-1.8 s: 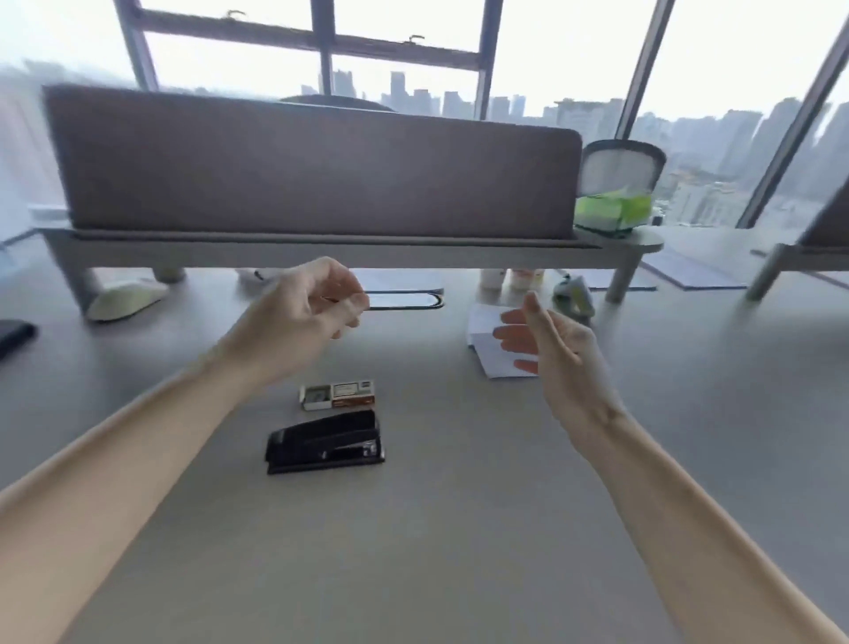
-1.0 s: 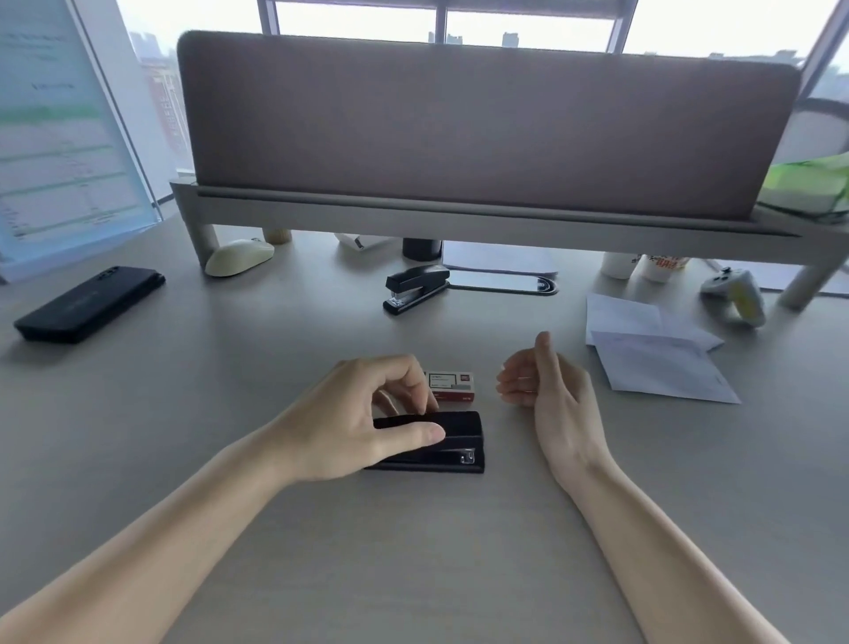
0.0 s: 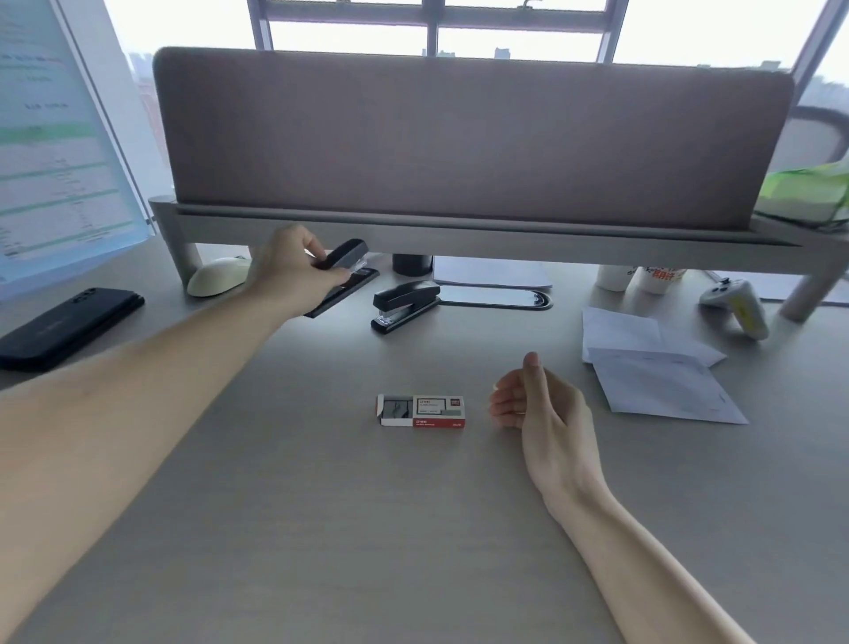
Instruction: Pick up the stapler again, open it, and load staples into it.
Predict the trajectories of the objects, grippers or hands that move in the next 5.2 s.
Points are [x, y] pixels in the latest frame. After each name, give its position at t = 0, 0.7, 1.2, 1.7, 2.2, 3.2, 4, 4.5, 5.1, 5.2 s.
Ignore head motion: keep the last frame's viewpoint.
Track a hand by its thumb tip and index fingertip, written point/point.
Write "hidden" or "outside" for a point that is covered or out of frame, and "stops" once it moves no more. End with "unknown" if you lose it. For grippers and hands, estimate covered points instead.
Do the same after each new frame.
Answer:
black stapler: [338, 276] [362, 290] [359, 293] [355, 297] [350, 302] stops
black stapler: [405, 307] [405, 307] [411, 304] [414, 286] [377, 349] [368, 492] [400, 485] [422, 476] [385, 489] [385, 487]
left hand: [353, 272]/[325, 261] [368, 295]/[345, 285] [421, 293]/[411, 277] [409, 279]/[401, 268] [375, 339]/[361, 307] [419, 434]/[426, 444] [386, 491]/[389, 471] [457, 480]/[456, 439] [315, 397]/[322, 400] [296, 399]/[291, 405]
right hand: [534, 350]/[497, 395] [533, 354]/[497, 397] [532, 354]/[496, 397] [531, 354]/[497, 397] [532, 354]/[496, 402] [531, 352]/[492, 399] [503, 363]/[476, 412] [444, 509]/[443, 451] [446, 500]/[458, 460] [447, 499]/[459, 459]

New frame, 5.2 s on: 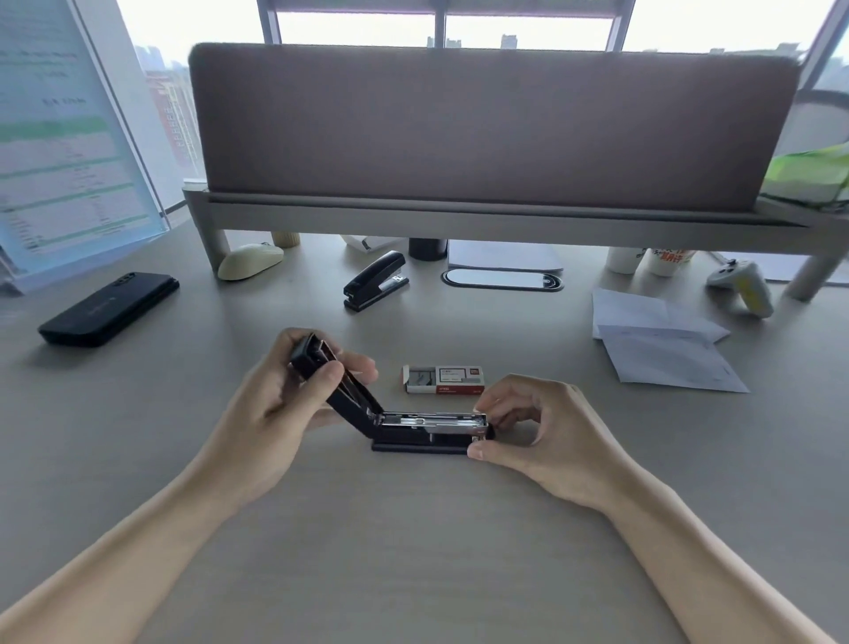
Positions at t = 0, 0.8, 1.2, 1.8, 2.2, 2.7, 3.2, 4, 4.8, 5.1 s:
black stapler: [422, 430] [418, 433] [430, 432] [430, 432] [430, 432] [430, 432] [430, 432] [430, 432] [442, 433] [444, 433]
small strip of staples: hidden hidden hidden [432, 359] [456, 359] [457, 367] [468, 363] [453, 416] [453, 424] [465, 424]
left hand: [338, 359]/[332, 367] [317, 407]/[309, 407] [405, 341]/[407, 345] [439, 354]/[430, 358] [464, 355]/[452, 364] [464, 360]/[462, 376] [465, 372]/[467, 354] [456, 426]/[454, 417] [458, 434]/[458, 426] [463, 436]/[469, 424]
right hand: [470, 453]/[480, 419] [472, 455]/[480, 415] [474, 367]/[471, 360] [478, 370]/[475, 359] [462, 379]/[462, 364] [464, 378]/[465, 373] [473, 366]/[477, 364] [496, 354]/[477, 389] [473, 441]/[468, 409] [471, 438]/[470, 409]

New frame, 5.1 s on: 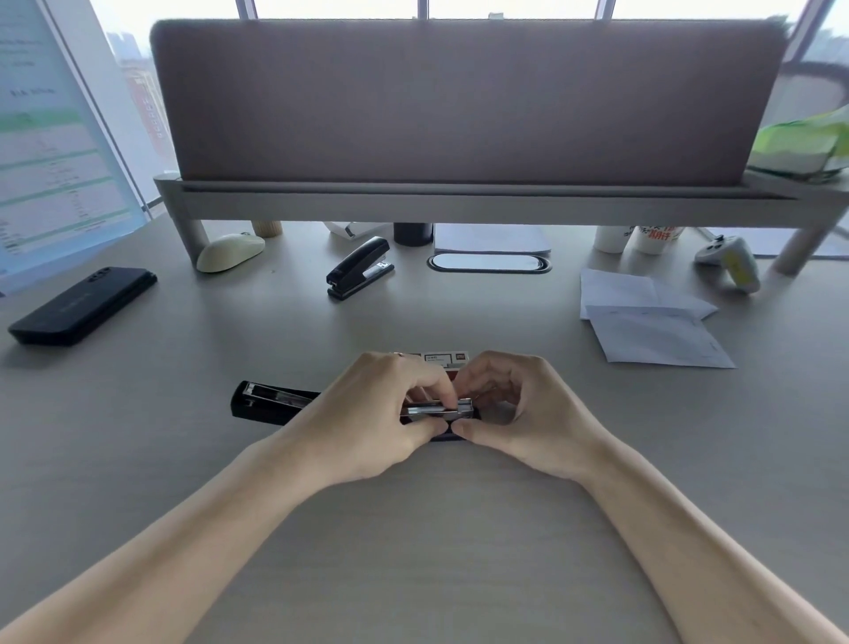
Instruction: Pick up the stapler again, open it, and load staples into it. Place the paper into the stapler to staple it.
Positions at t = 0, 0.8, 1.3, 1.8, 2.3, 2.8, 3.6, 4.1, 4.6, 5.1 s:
black stapler: [424, 420] [398, 416] [435, 406] [458, 411] [457, 411] [460, 411] [430, 412] [427, 418] [444, 419] [444, 419]
white sheet of paper: [658, 336] [658, 336] [658, 336] [658, 336] [658, 336] [658, 336] [658, 336] [658, 336] [658, 336] [675, 337]
left hand: [447, 422]/[454, 410] [367, 397]/[361, 352] [451, 425]/[443, 407] [467, 340]/[435, 404] [466, 338]/[445, 397] [463, 346]/[447, 391] [451, 425]/[454, 396] [451, 431]/[456, 403] [570, 383]/[559, 351] [612, 405]/[573, 357]
right hand: [457, 424]/[455, 394] [450, 428]/[455, 399] [452, 429]/[458, 379] [453, 430]/[457, 367] [453, 429]/[457, 362] [450, 431]/[457, 356] [449, 440]/[455, 359] [450, 449]/[454, 372] [662, 333]/[671, 341] [655, 351]/[717, 330]

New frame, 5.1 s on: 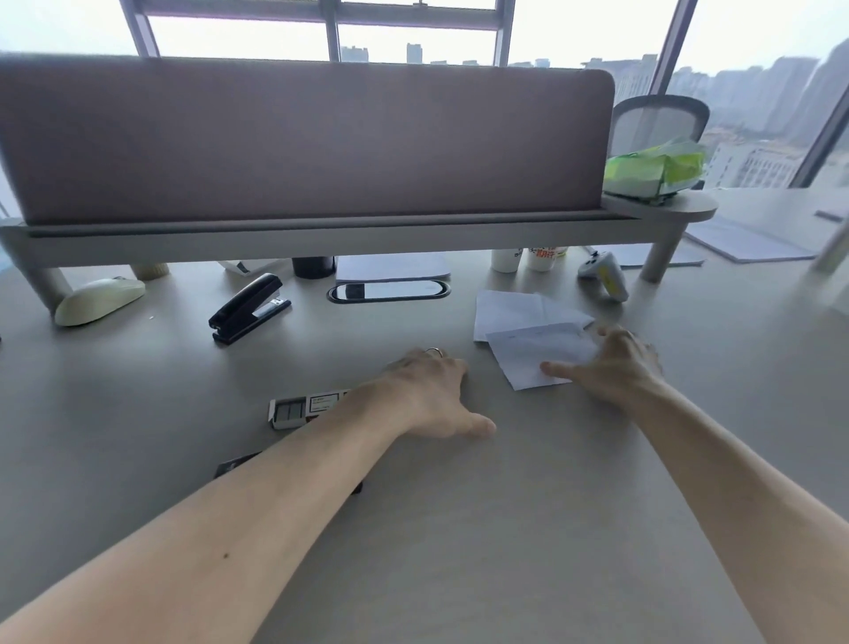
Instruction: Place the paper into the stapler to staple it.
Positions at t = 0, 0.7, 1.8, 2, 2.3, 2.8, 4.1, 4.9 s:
black stapler: [243, 465] [243, 465] [243, 465] [243, 465] [243, 465] [243, 465] [243, 465] [294, 524]
white sheet of paper: [545, 355] [507, 286] [346, 329] [330, 314] [370, 372] [389, 446] [381, 472] [382, 469]
left hand: [495, 426]/[464, 381] [463, 306]/[452, 327] [350, 343]/[348, 349] [329, 326]/[330, 330] [353, 365]/[350, 374] [340, 394]/[325, 439] [364, 375]/[366, 351] [367, 378]/[368, 356]
right hand: [539, 366]/[593, 339] [507, 322]/[518, 293] [460, 304]/[432, 329] [429, 335]/[426, 334] [421, 360]/[416, 347] [422, 397]/[411, 391] [429, 402]/[442, 431] [426, 397]/[422, 434]

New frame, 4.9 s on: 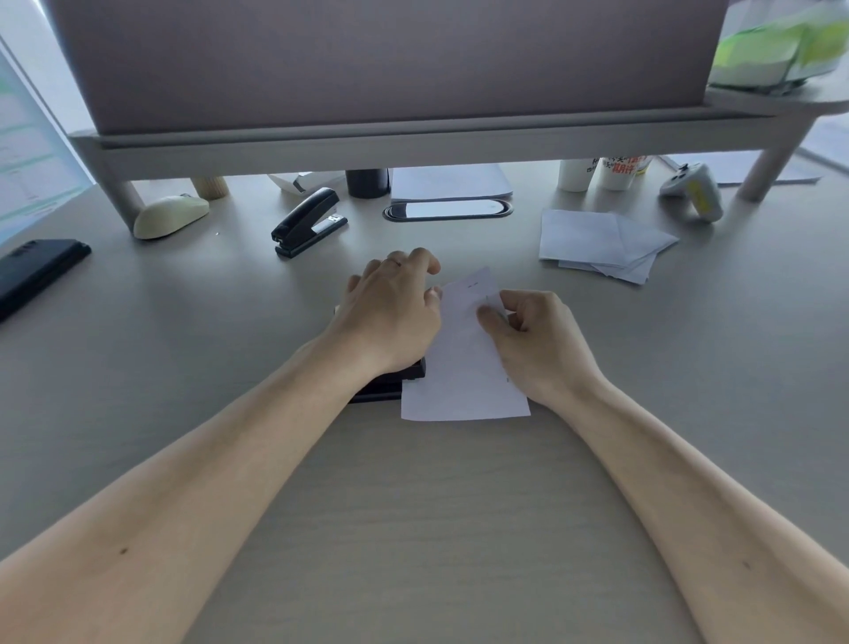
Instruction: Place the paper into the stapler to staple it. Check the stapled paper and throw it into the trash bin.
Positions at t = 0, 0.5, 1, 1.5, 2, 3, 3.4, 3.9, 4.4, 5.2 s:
black stapler: [386, 382] [388, 382] [385, 383] [390, 385] [390, 385] [387, 387] [380, 375] [357, 377] [347, 372] [345, 381]
white sheet of paper: [464, 351] [465, 351] [463, 349] [465, 349] [464, 348] [464, 351] [463, 351] [462, 352] [461, 350] [447, 202]
left hand: [432, 286]/[432, 266] [433, 285]/[433, 266] [429, 287]/[430, 285] [432, 283]/[431, 282] [437, 284]/[436, 280] [440, 288]/[440, 275] [433, 263]/[433, 254] [427, 336]/[426, 329] [388, 377]/[398, 344] [382, 194]/[393, 210]
right hand: [493, 306]/[488, 342] [492, 305]/[475, 336] [490, 306]/[484, 339] [489, 305]/[491, 336] [489, 305]/[485, 337] [487, 303]/[491, 338] [490, 307]/[498, 345] [490, 305]/[493, 333] [491, 305]/[478, 332] [505, 170]/[503, 152]

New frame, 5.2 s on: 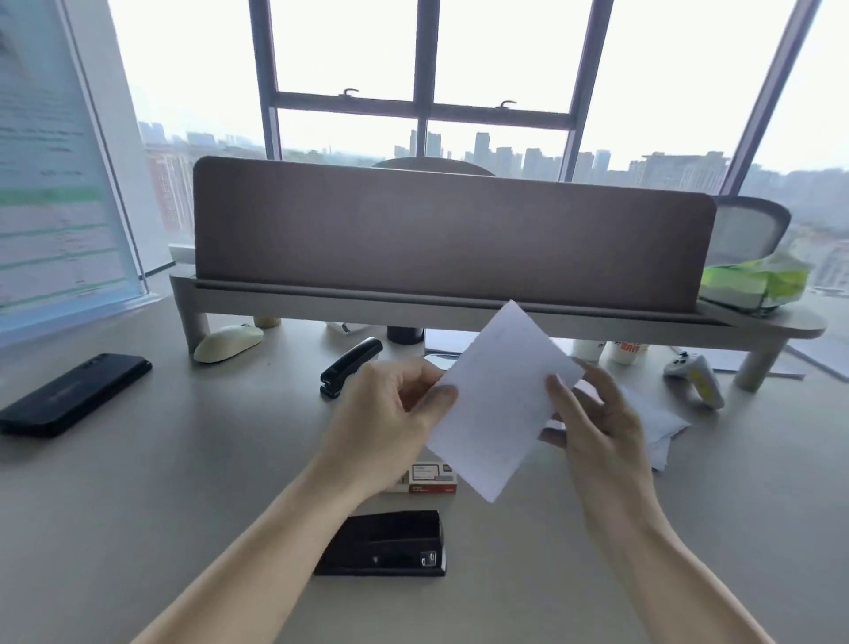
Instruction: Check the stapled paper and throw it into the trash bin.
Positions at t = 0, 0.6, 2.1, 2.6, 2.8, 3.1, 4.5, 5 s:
white sheet of paper: [501, 400] [448, 401] hidden hidden hidden hidden hidden hidden
left hand: [449, 389]/[457, 403] [431, 347]/[428, 365] unknown
right hand: [550, 379]/[548, 363] [462, 357]/[465, 371] unknown

